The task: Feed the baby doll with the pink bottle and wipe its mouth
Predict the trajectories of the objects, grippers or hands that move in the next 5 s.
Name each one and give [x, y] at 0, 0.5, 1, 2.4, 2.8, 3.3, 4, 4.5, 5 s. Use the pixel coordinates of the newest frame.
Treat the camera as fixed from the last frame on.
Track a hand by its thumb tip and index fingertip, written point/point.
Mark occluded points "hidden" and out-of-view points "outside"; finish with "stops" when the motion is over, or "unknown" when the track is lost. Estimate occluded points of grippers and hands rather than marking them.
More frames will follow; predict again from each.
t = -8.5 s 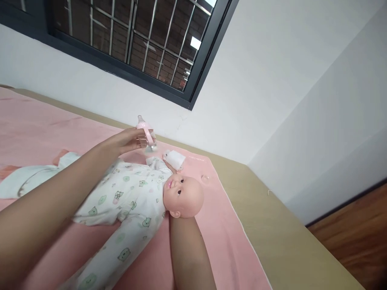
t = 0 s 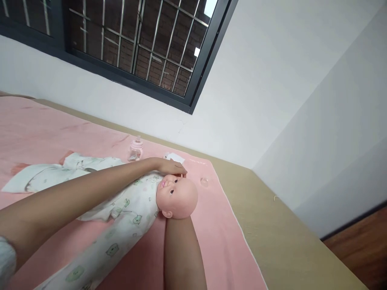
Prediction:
white folded wipe: [175, 158] [175, 158] [175, 158] [173, 161] [179, 163] [163, 166] [165, 163] [167, 162] [155, 192]

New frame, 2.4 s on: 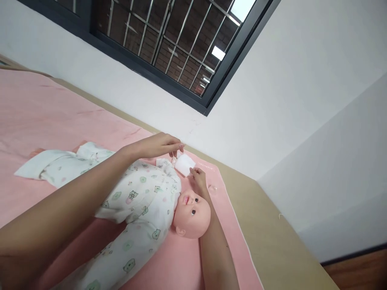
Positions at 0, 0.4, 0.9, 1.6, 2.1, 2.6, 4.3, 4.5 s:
white folded wipe: [185, 164] [193, 169] [183, 174] [190, 174] [194, 174] [178, 207] [182, 196] [182, 196]
left hand: [185, 146]/[181, 154] [186, 150]/[178, 159] [190, 168]/[194, 157] [191, 171]/[193, 170] [203, 164]/[201, 163] [186, 197]/[174, 198] [183, 185]/[188, 189] unknown
right hand: [190, 167]/[192, 172] [201, 165]/[203, 165] [193, 164]/[189, 162] [202, 163]/[204, 150] [195, 161]/[199, 146] [200, 162]/[198, 157] [192, 181]/[188, 179] [192, 181]/[188, 179]

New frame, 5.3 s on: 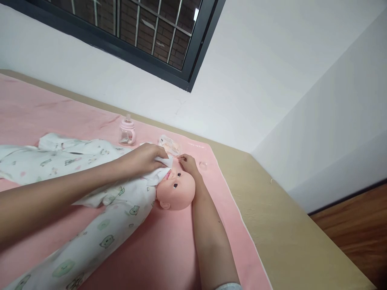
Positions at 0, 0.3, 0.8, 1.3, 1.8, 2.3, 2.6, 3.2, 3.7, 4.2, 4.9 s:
white folded wipe: [160, 171] [155, 176] [154, 178] [157, 173] [160, 169] [161, 172] [164, 162] [168, 148] [189, 155] [175, 129] [171, 144]
left hand: [164, 164]/[164, 166] [160, 168]/[153, 172] [156, 172]/[152, 175] [160, 164]/[158, 169] [164, 163]/[164, 167] [165, 168]/[163, 173] [165, 157]/[168, 159] [161, 134]/[168, 134] [129, 113]/[138, 113] [119, 103]/[125, 105] [118, 104]/[123, 107]
right hand: [182, 160]/[178, 159] [181, 160]/[177, 159] [181, 160]/[177, 159] [181, 160]/[177, 159] [182, 160]/[177, 159] [181, 160]/[177, 159] [182, 156]/[178, 154] [169, 139]/[170, 129] [191, 144]/[188, 144] [184, 125]/[182, 122] [183, 143]/[183, 142]

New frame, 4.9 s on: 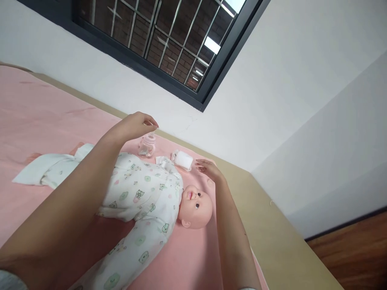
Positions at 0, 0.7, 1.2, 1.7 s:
pink baby bottle: [147, 145] [147, 145] [153, 142] [159, 139]
clear bottle cap: hidden hidden [210, 180] [222, 168]
left hand: [155, 128]/[156, 128] [147, 120]/[145, 113] unknown
right hand: [198, 162]/[197, 160] [207, 162]/[204, 167] [206, 185]/[210, 175] [222, 167]/[225, 162]

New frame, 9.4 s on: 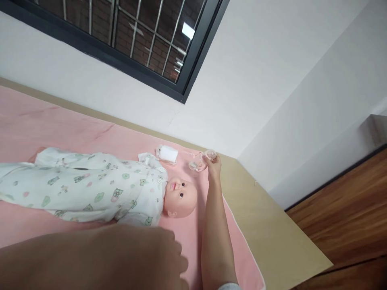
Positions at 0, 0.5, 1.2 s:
pink baby bottle: [199, 162] [176, 150] [169, 153]
clear bottle cap: [211, 155] [192, 141] [183, 147]
left hand: [170, 285]/[171, 276] [174, 157]/[179, 142] [160, 158]/[167, 154]
right hand: [205, 154]/[212, 150] [178, 145]/[190, 136] [174, 149]/[180, 137]

